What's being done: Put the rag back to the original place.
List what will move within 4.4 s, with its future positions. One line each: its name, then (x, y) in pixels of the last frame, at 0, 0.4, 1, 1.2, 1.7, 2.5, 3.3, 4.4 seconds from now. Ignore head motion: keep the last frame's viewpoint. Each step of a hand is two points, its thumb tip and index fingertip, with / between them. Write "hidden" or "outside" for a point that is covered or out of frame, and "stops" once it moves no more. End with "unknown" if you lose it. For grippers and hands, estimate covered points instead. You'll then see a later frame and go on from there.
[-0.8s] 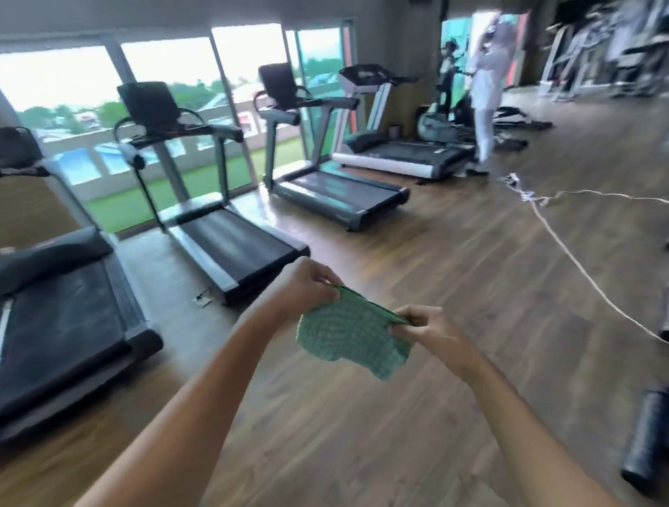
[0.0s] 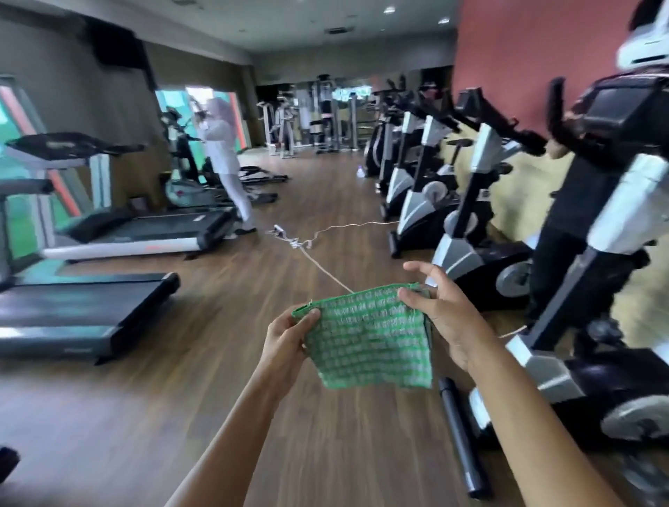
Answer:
green checkered rag: (368, 338) (451, 281) (651, 271) outside outside outside outside outside
left hand: (323, 315)/(326, 314) (455, 233)/(450, 238) outside outside outside outside outside outside
right hand: (394, 295)/(398, 271) (493, 287)/(469, 294) outside/(613, 295) outside outside outside outside outside

